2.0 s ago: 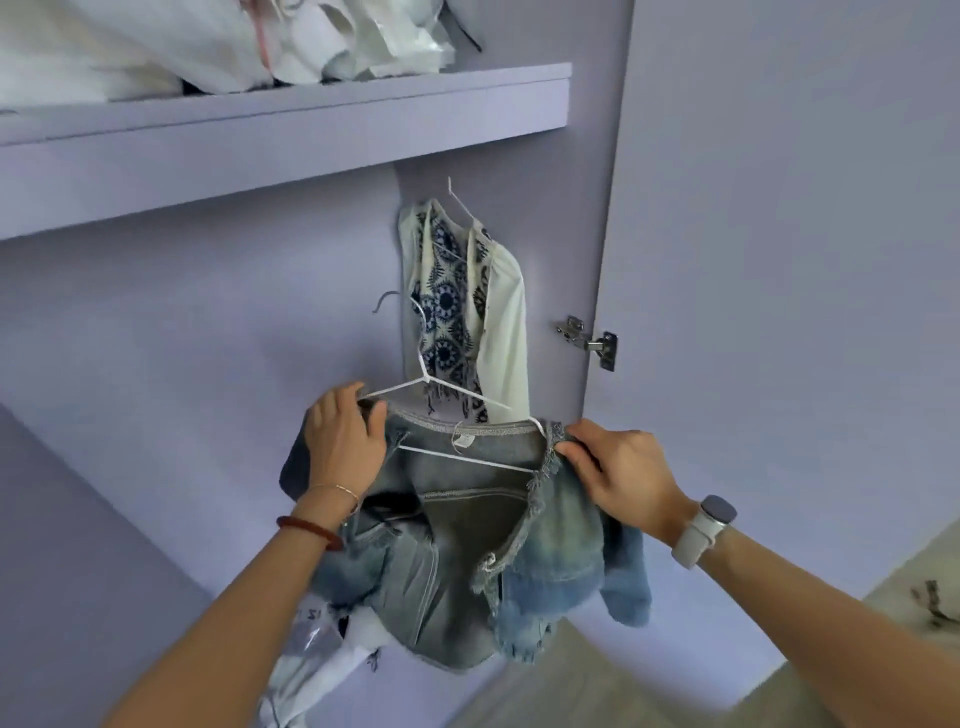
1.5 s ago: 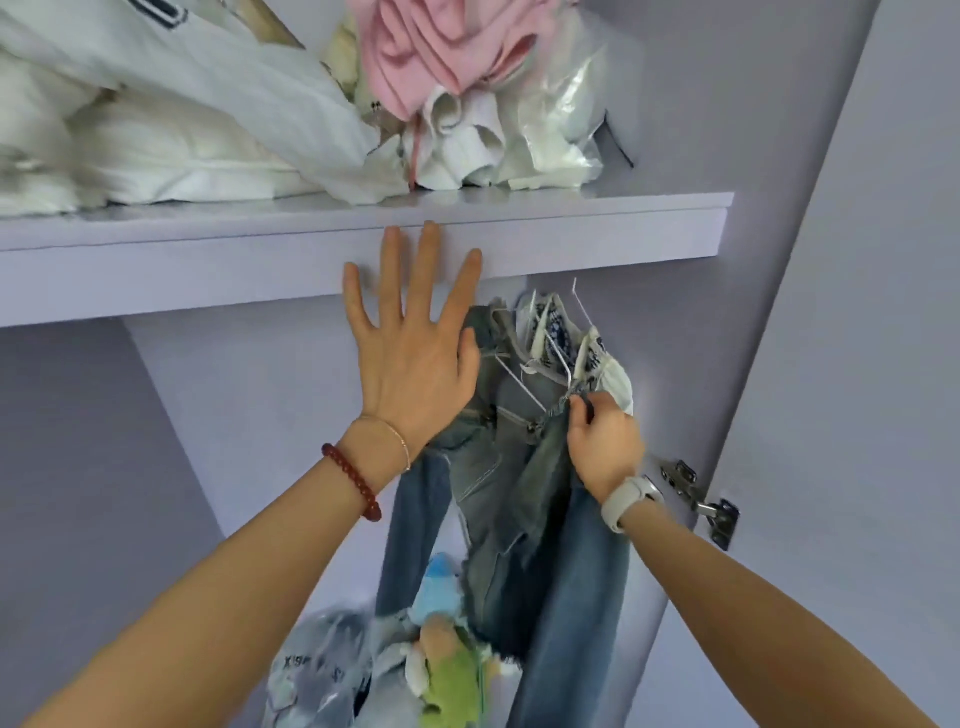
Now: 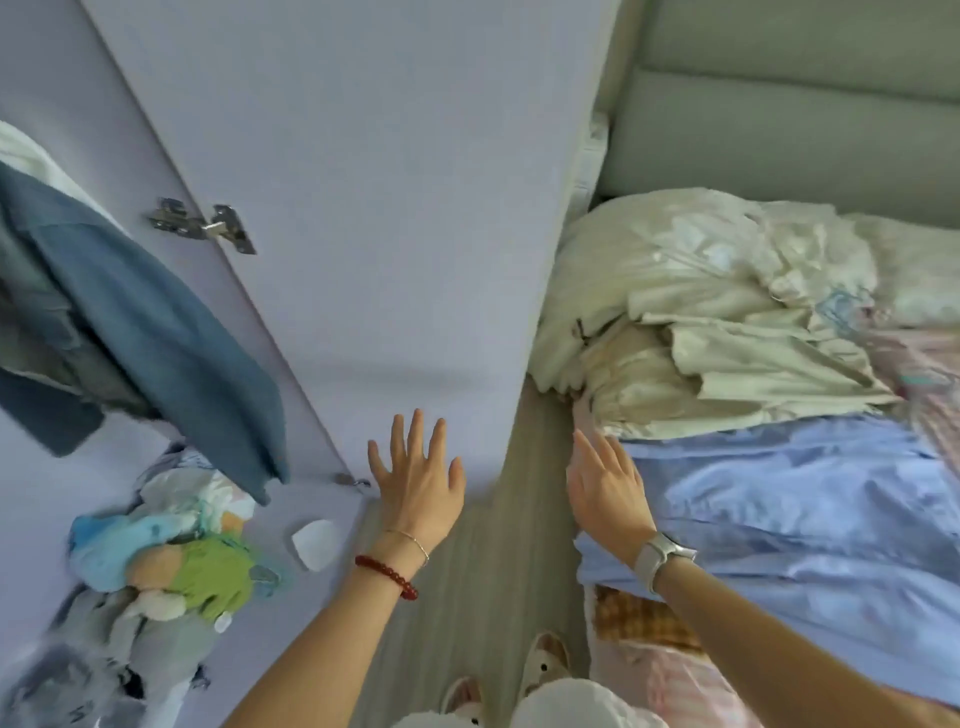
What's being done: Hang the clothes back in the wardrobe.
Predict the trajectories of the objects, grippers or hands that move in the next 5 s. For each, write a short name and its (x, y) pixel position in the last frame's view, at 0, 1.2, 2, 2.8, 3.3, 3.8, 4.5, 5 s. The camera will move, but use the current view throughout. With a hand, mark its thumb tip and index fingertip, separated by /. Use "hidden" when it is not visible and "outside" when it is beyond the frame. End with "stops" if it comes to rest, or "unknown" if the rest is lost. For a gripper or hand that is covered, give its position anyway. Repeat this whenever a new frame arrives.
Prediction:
grey dog-print T-shirt: hidden outside outside (417, 487) (56, 432) outside outside outside
left hand: (455, 453)/(439, 413) outside outside (286, 422)/(277, 448) outside outside outside (447, 450)/(437, 401)
right hand: (571, 465)/(577, 424) outside outside (504, 422)/(499, 400) (21, 238)/(71, 264) outside (11, 218)/outside (550, 439)/(549, 398)

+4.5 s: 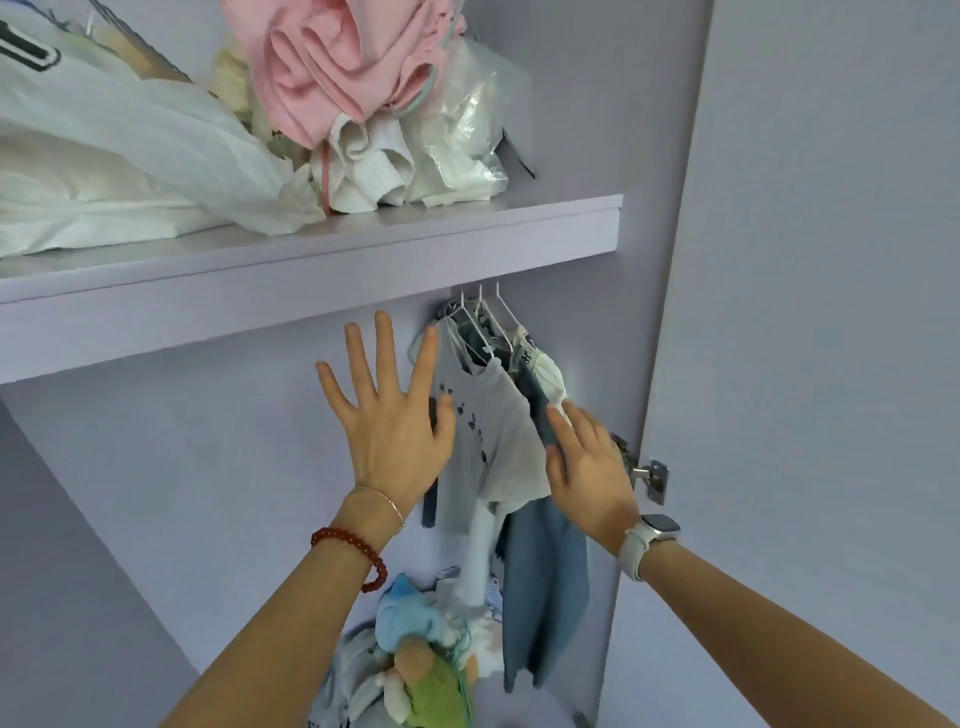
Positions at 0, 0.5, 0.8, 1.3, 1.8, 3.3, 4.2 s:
left hand: (435, 391)/(422, 323) outside unknown
right hand: (551, 445)/(551, 402) outside unknown

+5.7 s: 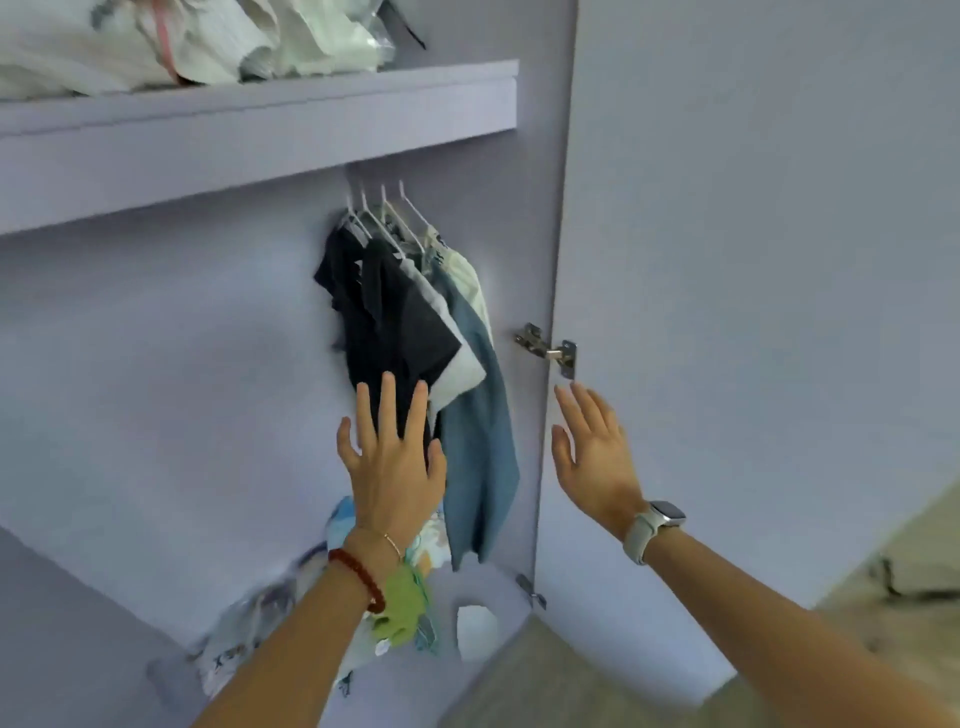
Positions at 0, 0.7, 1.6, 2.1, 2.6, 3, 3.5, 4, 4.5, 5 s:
light blue button-up shirt: outside outside outside outside outside outside (452, 657) (381, 493) (353, 381) (377, 394)
left hand: (432, 439)/(418, 384) outside outside unknown
right hand: (555, 426)/(559, 384) outside unknown

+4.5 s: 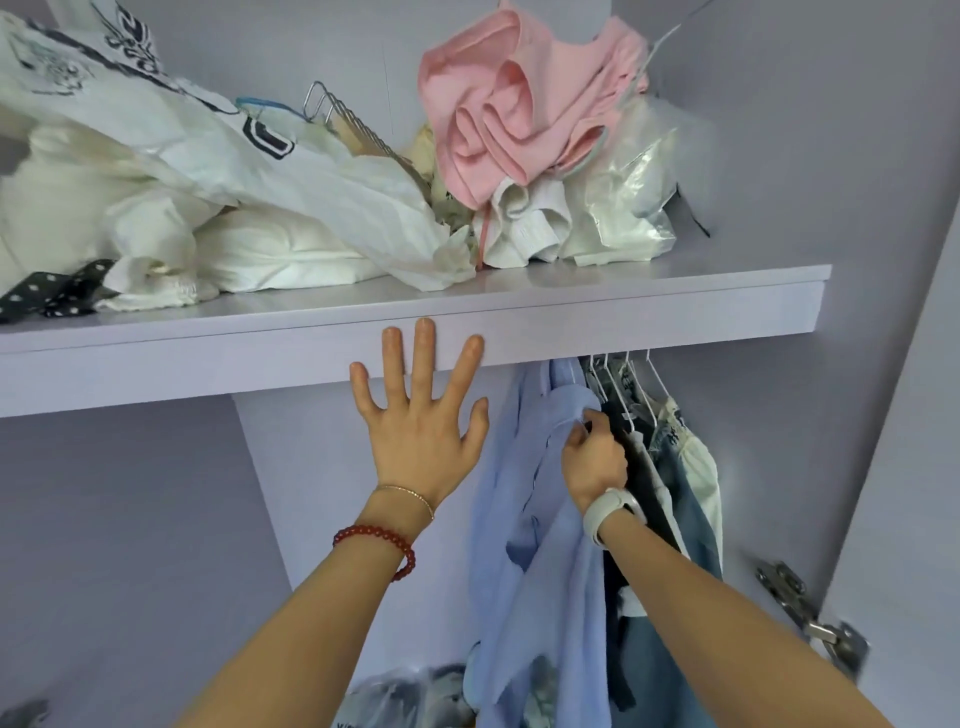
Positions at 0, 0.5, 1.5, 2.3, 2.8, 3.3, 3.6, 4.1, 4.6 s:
light blue button-up shirt: (540, 548) (564, 450) stops
right hand: (581, 425)/(587, 411) (582, 479)/(590, 441) unknown

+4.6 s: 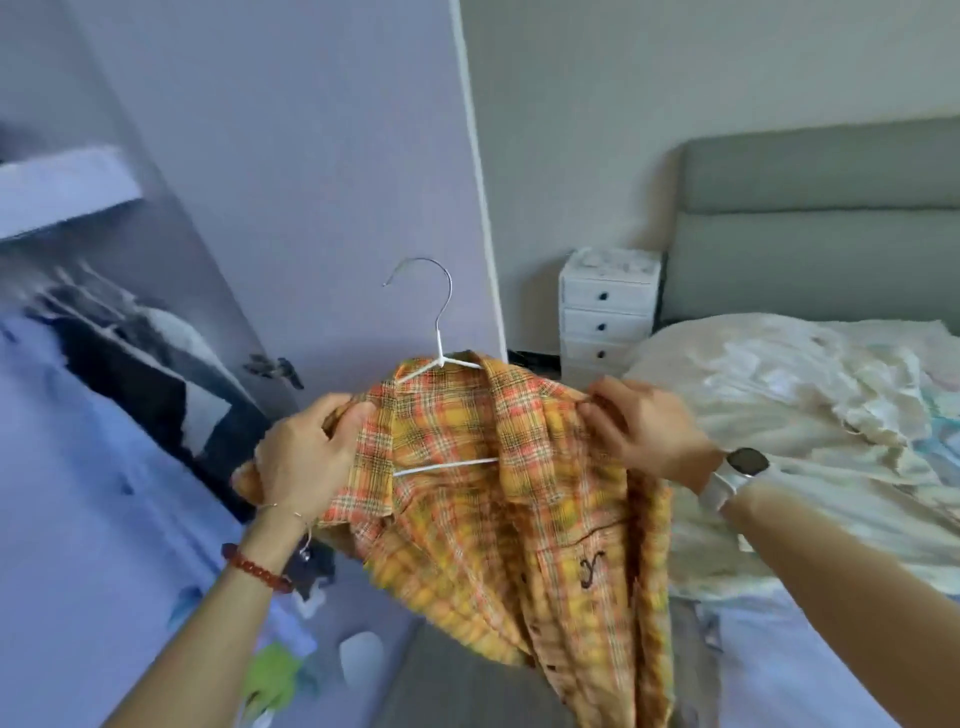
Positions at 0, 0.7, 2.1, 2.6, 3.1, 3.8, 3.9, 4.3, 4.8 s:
orange plaid shirt: (510, 518) (153, 607) (164, 499) (203, 523) stops
grey lettered collared sweater: (780, 660) (780, 660) (780, 660) (780, 660) (780, 660) (780, 660) (780, 660) outside outside
left hand: (364, 399)/(356, 402) outside outside outside (503, 560)/(501, 526) outside outside outside outside
right hand: (578, 401)/(581, 387) (147, 473)/(173, 475) (20, 377)/(39, 382) (148, 436)/(140, 398) (603, 593)/(603, 567) outside outside outside outside

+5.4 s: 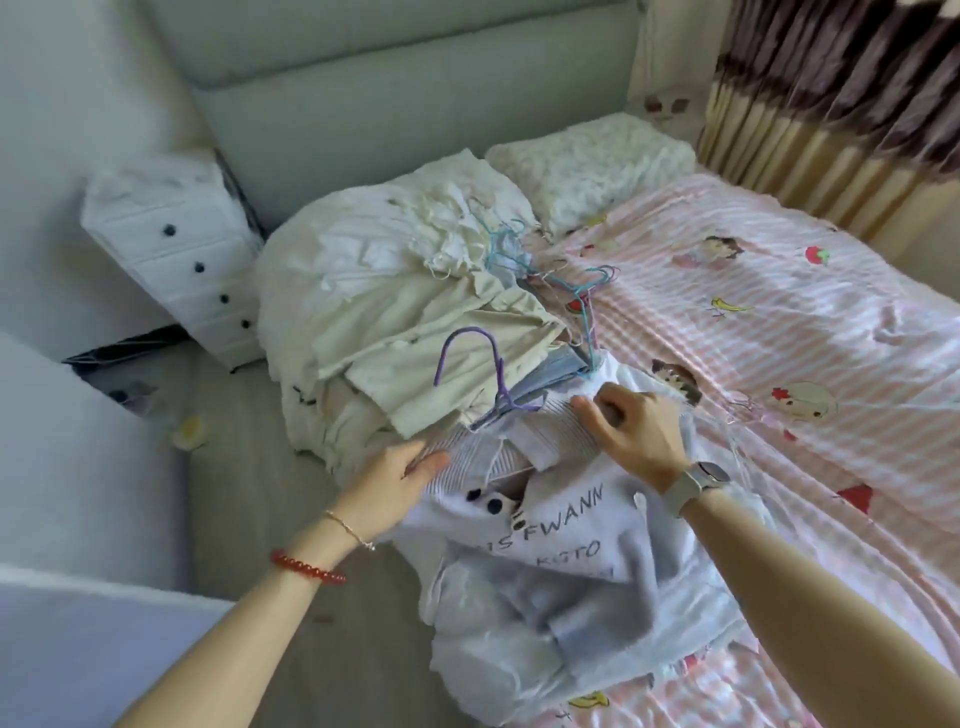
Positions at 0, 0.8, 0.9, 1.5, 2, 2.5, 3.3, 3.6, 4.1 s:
grey lettered collared sweater: (547, 540) outside outside hidden hidden hidden hidden hidden hidden
right hand: (581, 397)/(611, 429) outside unknown

